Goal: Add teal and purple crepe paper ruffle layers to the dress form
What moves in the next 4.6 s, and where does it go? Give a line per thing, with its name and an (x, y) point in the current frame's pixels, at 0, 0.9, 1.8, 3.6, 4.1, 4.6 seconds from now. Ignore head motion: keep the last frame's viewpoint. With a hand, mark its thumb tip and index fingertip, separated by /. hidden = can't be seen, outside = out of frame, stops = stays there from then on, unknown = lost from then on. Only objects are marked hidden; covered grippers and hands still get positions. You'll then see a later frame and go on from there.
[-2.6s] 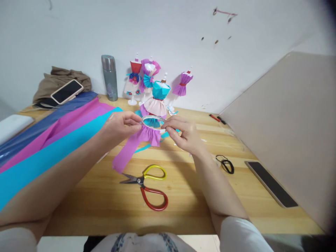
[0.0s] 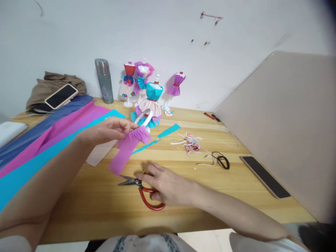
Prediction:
pleated purple crepe paper ruffle: (135, 137) (136, 140) (143, 147) hidden hidden (141, 151)
white tape roll: (143, 119) (148, 121) (153, 128) hidden (154, 151) (170, 162)
scissors with red and yellow handles: (140, 183) (169, 148) (159, 149) (158, 171) stops
left hand: (133, 138)/(121, 137) (128, 139)/(123, 138) (137, 148)/(124, 143) unknown
right hand: (152, 196)/(136, 177) (188, 154)/(163, 153) (173, 156)/(154, 151) (166, 179)/(161, 172) (167, 154)/(158, 158) (171, 161)/(162, 162)

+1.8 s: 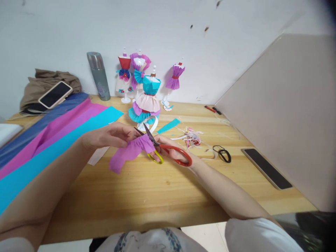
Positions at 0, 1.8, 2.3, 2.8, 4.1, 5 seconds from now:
pleated purple crepe paper ruffle: (140, 145) hidden hidden (139, 149) (143, 138) (146, 135)
white tape roll: (150, 125) hidden (153, 148) (170, 158) stops
scissors with red and yellow handles: (157, 146) (158, 168) stops
right hand: (172, 153)/(152, 149) (166, 175)/(161, 168) (167, 151)/(158, 155) (171, 157)/(162, 159) (147, 134)/(150, 136) (150, 132)/(148, 133)

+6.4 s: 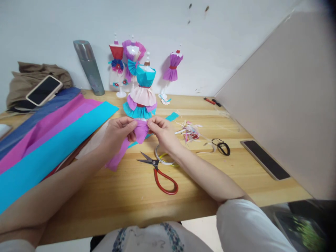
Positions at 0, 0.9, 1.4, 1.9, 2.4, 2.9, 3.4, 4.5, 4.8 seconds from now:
left hand: (140, 123)/(137, 130) (148, 130)/(143, 127) (145, 132)/(145, 131) (144, 128)/(142, 126) (144, 129)/(143, 123) (144, 127)/(137, 128) (145, 131)/(143, 129) (141, 122)/(139, 129) (144, 125)/(142, 121)
right hand: (145, 120)/(148, 126) (145, 127)/(148, 127) (147, 125)/(150, 127) (146, 124)/(150, 126) (145, 125)/(149, 126) (145, 125)/(148, 126) (143, 126)/(147, 128) (145, 128)/(148, 128) (145, 130)/(146, 133)

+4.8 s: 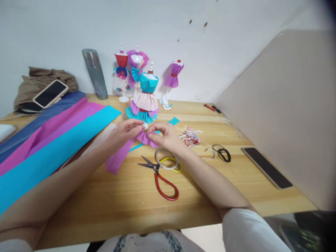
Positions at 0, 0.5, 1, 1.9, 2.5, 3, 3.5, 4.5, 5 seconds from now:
pleated purple crepe paper ruffle: (146, 139) (142, 135) (142, 137) (141, 118) (144, 112) (143, 107) (142, 123) (150, 125) (149, 131)
left hand: (146, 129)/(145, 125) (143, 133)/(137, 132) (142, 133)/(137, 132) (142, 115)/(141, 119) (145, 109)/(142, 110) (142, 103)/(139, 103) (141, 121)/(137, 121) (150, 123)/(146, 123) (148, 128)/(147, 126)
right hand: (147, 134)/(148, 137) (145, 135)/(143, 126) (154, 121)/(144, 114) (152, 109)/(145, 105) (157, 104)/(149, 101) (151, 102)/(151, 106) (149, 96)/(153, 103) (156, 117)/(154, 116) (155, 109)/(154, 110)

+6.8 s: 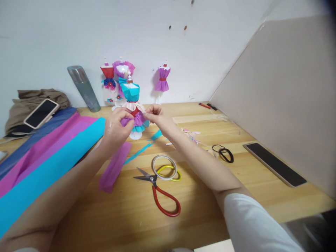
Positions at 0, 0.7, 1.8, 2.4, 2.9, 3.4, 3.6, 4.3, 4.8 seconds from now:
left hand: (132, 119)/(134, 121) (128, 118)/(129, 118) (130, 117)/(130, 118) (129, 117)/(130, 117) (129, 118)/(130, 117) (130, 118)/(132, 117) (130, 120)/(133, 119) (134, 125)/(130, 120) (137, 127)/(129, 117)
right hand: (142, 114)/(146, 115) (142, 115)/(146, 117) (146, 118)/(140, 117) (142, 130)/(136, 111) (142, 115)/(144, 98) (133, 115)/(135, 92) (132, 114)/(133, 94) (129, 111)/(132, 98) (133, 113)/(133, 99)

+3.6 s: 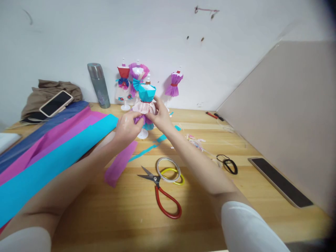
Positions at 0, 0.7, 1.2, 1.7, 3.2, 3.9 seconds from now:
left hand: (141, 118)/(143, 118) (144, 124)/(141, 118) (147, 126)/(140, 116) (139, 117)/(142, 112) (143, 123)/(142, 121) (142, 124)/(143, 124)
right hand: (143, 113)/(147, 94) (142, 110)/(145, 98) (144, 112)/(146, 99) (145, 112)/(146, 100) (146, 107)/(146, 108) (147, 106)/(146, 106)

